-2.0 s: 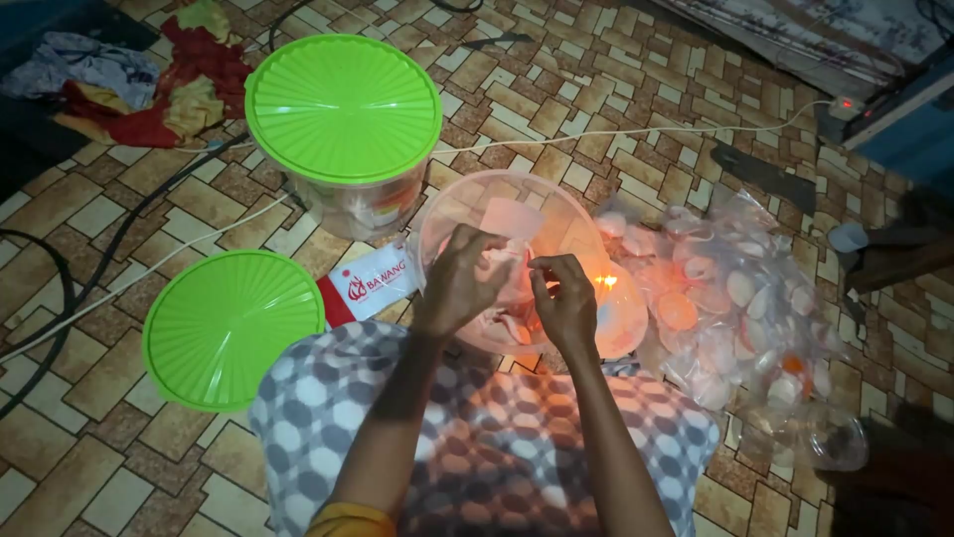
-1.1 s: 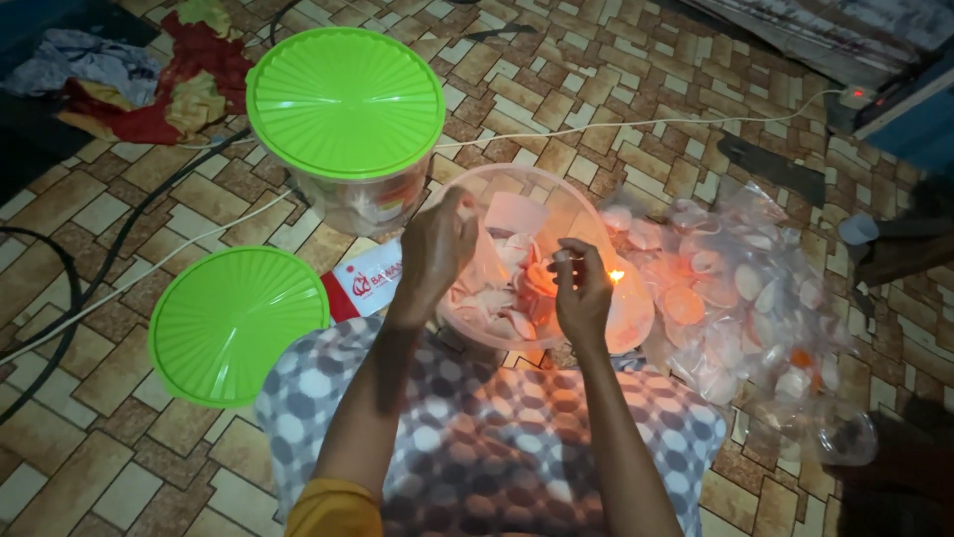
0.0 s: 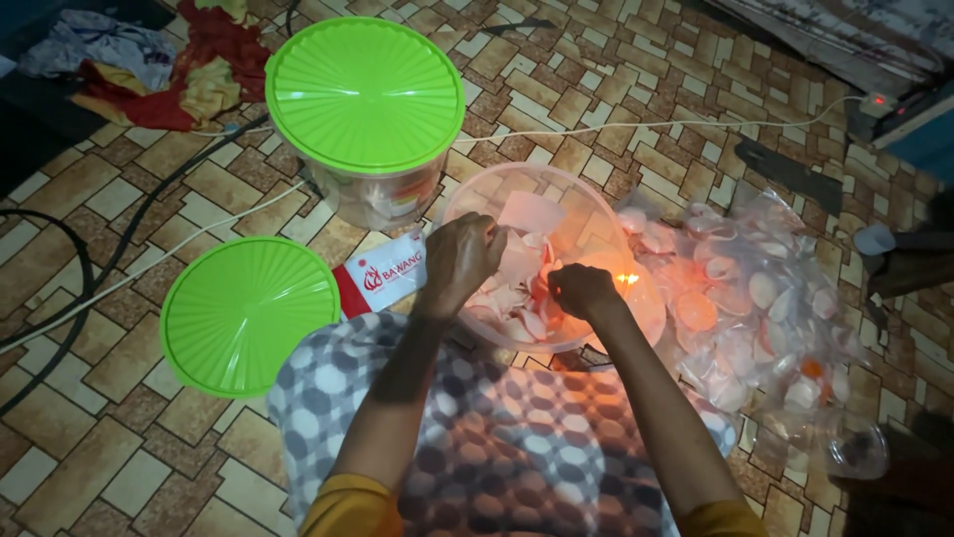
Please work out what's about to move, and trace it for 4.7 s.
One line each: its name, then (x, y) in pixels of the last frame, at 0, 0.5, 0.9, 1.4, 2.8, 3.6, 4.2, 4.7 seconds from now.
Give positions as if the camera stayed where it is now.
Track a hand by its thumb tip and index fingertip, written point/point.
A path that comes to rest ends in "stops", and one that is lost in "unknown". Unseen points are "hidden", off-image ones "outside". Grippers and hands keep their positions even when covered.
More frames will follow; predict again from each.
white oval cracker with pink rim: hidden (543, 245) (530, 254) (536, 245) (524, 250) hidden hidden hidden
left hand: (504, 231)/(488, 240) (501, 229)/(487, 242) (504, 228)/(487, 245) (506, 235)/(491, 252) (507, 251)/(506, 249) (506, 246)/(507, 240) (501, 238)/(500, 226) (499, 246)/(499, 235)
right hand: (559, 294)/(558, 295) (569, 261)/(572, 249) (552, 264)/(557, 259) (564, 247)/(564, 243) (524, 276)/(525, 256) (553, 251)/(551, 226) (573, 241)/(577, 241) (526, 325)/(518, 317)

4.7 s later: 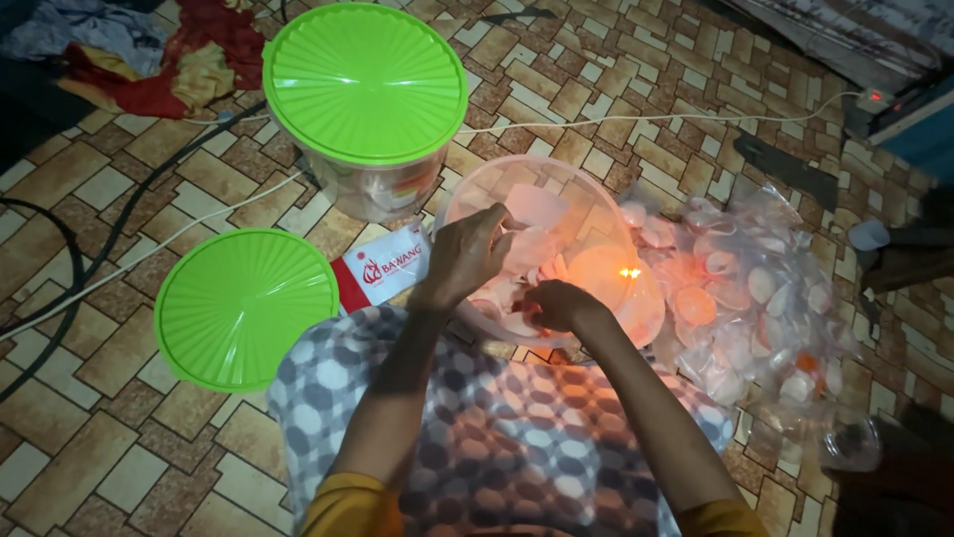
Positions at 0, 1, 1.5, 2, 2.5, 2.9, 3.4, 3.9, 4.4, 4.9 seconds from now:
small clear plastic bag: (529, 249) (530, 254) (527, 253) (533, 246) (532, 255) (537, 259) (541, 267) (539, 269) (539, 265) (535, 259)
white oval cracker with pink rim: hidden (549, 234) (528, 241) hidden hidden hidden hidden hidden hidden hidden
left hand: (507, 239)/(508, 227) (511, 241)/(509, 239) (511, 244)/(504, 243) (507, 239)/(511, 230) (509, 243)/(522, 234) (520, 264)/(533, 244) (517, 269)/(519, 258) (520, 266)/(509, 260) (517, 262)/(502, 258) (513, 250)/(517, 220)
right hand: (530, 318)/(522, 311) (572, 239)/(574, 233) (538, 254)/(537, 246) (562, 258)/(561, 238) (554, 267)/(553, 242) (557, 259)/(564, 251) (559, 258)/(579, 246) (559, 257)/(571, 249) (560, 256)/(569, 249) (561, 258)/(570, 241)

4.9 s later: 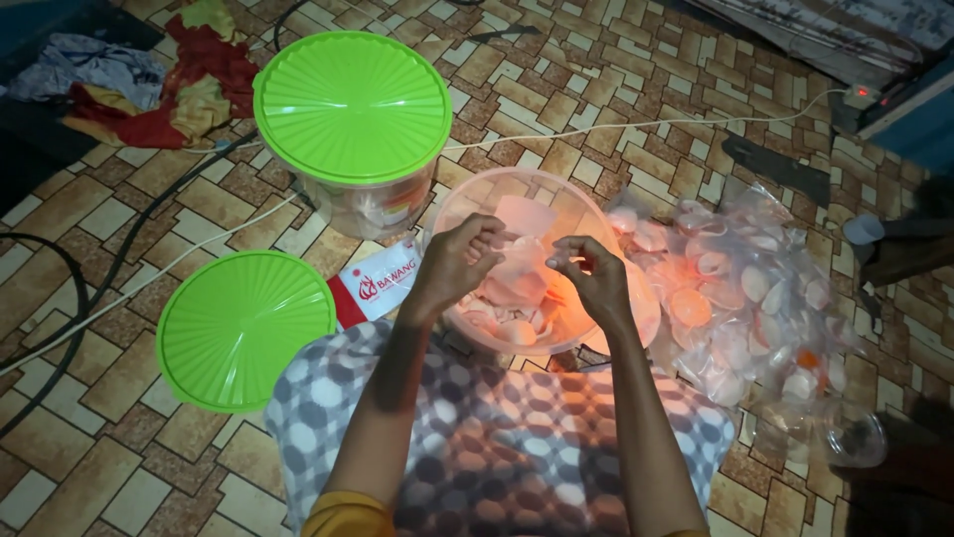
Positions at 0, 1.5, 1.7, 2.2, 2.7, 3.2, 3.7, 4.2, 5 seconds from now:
left hand: (499, 261)/(500, 231) (498, 251)/(504, 240) (499, 254)/(503, 240) (500, 255)/(505, 244) (496, 258)/(508, 256) (501, 258)/(508, 253) (498, 255)/(505, 244) stops
right hand: (548, 266)/(557, 249) (562, 255)/(569, 246) (563, 256)/(567, 241) (568, 254)/(569, 244) (575, 253)/(570, 251) (563, 259)/(568, 251) (561, 260)/(567, 250) (563, 258)/(566, 250) (564, 256)/(578, 235)

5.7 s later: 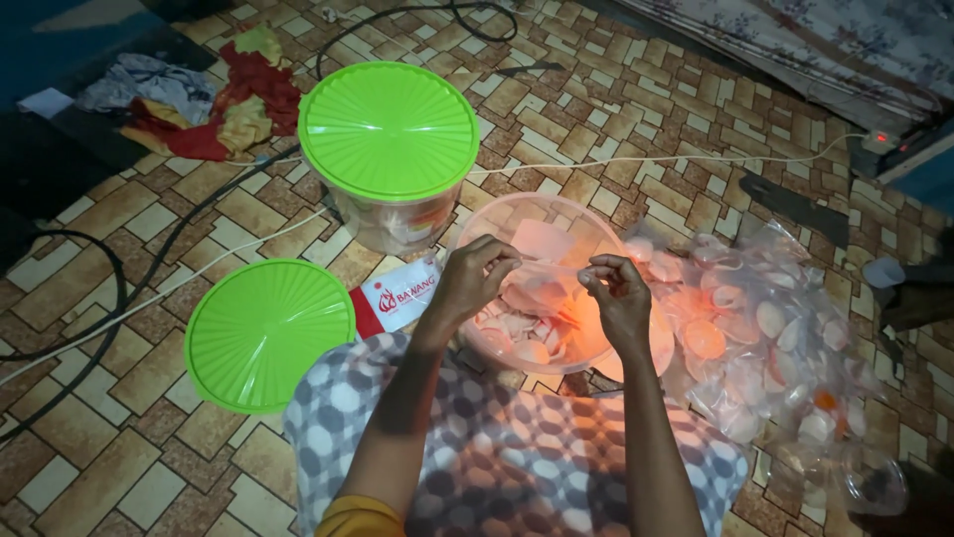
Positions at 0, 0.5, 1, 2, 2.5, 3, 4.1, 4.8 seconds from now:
small clear plastic bag: (544, 288) (538, 286) (539, 290) (538, 291) (538, 291) (539, 290) (660, 367) (693, 388)
left hand: (515, 263)/(520, 256) (515, 264)/(518, 256) (510, 264)/(514, 260) (512, 265)/(515, 259) (511, 265)/(516, 261) (513, 269)/(519, 262) (616, 341)/(615, 334) (659, 350)/(649, 333)
right hand: (580, 276)/(593, 259) (580, 278)/(592, 260) (579, 279)/(592, 262) (580, 279)/(593, 262) (580, 280)/(592, 262) (581, 280)/(594, 263) (711, 367)/(753, 348) (743, 364)/(775, 350)

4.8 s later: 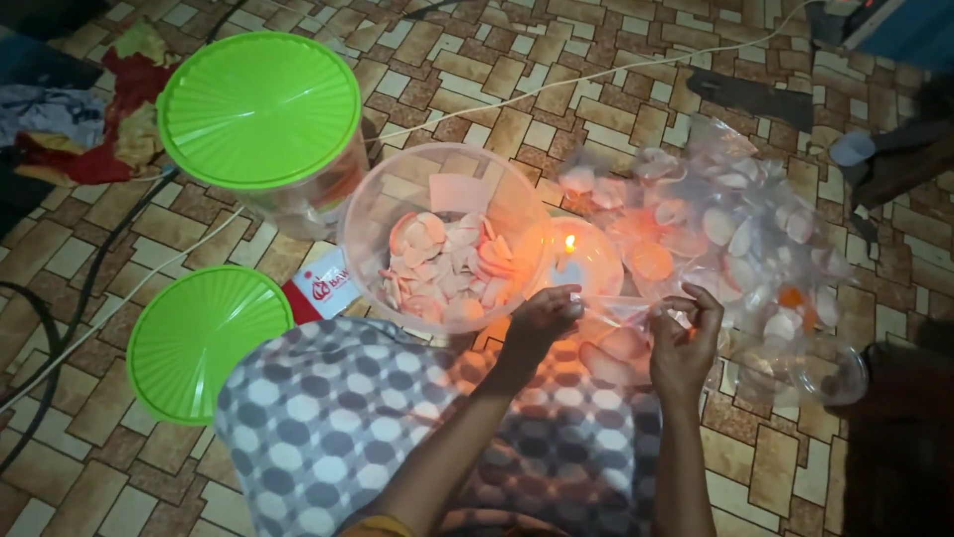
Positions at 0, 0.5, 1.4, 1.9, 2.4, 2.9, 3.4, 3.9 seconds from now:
small clear plastic bag: (616, 340) (621, 302) (616, 279) (616, 273) (611, 269) (610, 269) (607, 272) (599, 272)
left hand: (578, 307)/(573, 289) (581, 270)/(580, 270) (584, 260)/(579, 269) (575, 243)/(573, 250) (571, 244)/(569, 252) (576, 243)/(572, 254) (570, 249)/(569, 257) (549, 261)/(554, 259)
right hand: (660, 307)/(689, 287) (661, 270)/(684, 250) (642, 240)/(665, 221) (647, 238)/(667, 219) (639, 229)/(662, 211) (645, 230)/(669, 212) (641, 228)/(666, 211) (627, 227)/(652, 209)

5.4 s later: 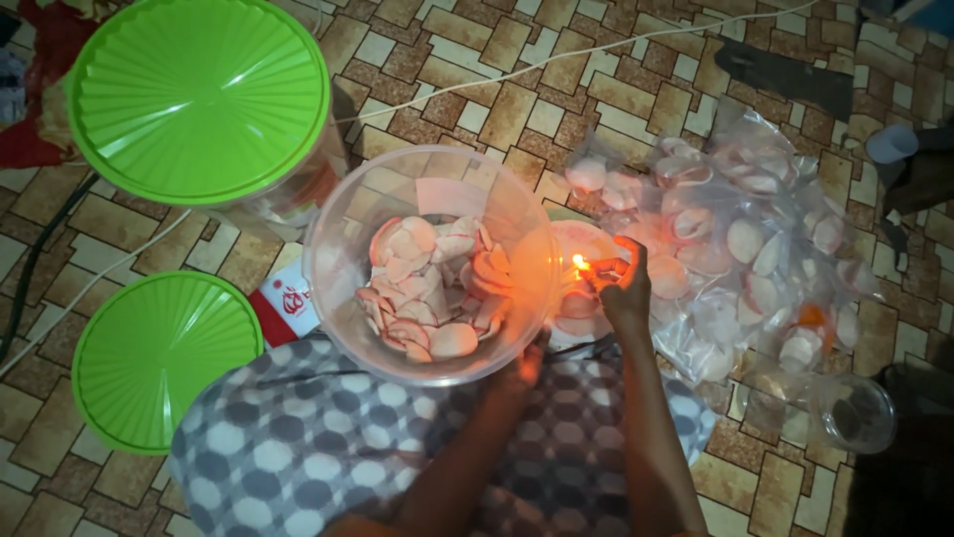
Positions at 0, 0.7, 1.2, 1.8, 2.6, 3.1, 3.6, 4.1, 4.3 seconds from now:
small clear plastic bag: (574, 309) (589, 372) (450, 304) (416, 314) (416, 313) (414, 309) (396, 292) (385, 284) (404, 286)
left hand: (504, 324)/(507, 308) (540, 381)/(540, 382) (375, 287)/(376, 282) (395, 297)/(391, 295) (395, 300)/(389, 294) (390, 288)/(391, 287) (345, 268)/(354, 270) (323, 254)/(329, 258) (383, 275)/(384, 276)
right hand: (590, 269)/(619, 241) (632, 340)/(654, 295) (519, 249)/(551, 206) (422, 297)/(413, 275) (427, 288)/(419, 281) (427, 290)/(420, 282) (433, 277)/(429, 272) (454, 259)/(450, 254) (426, 285)/(422, 260)

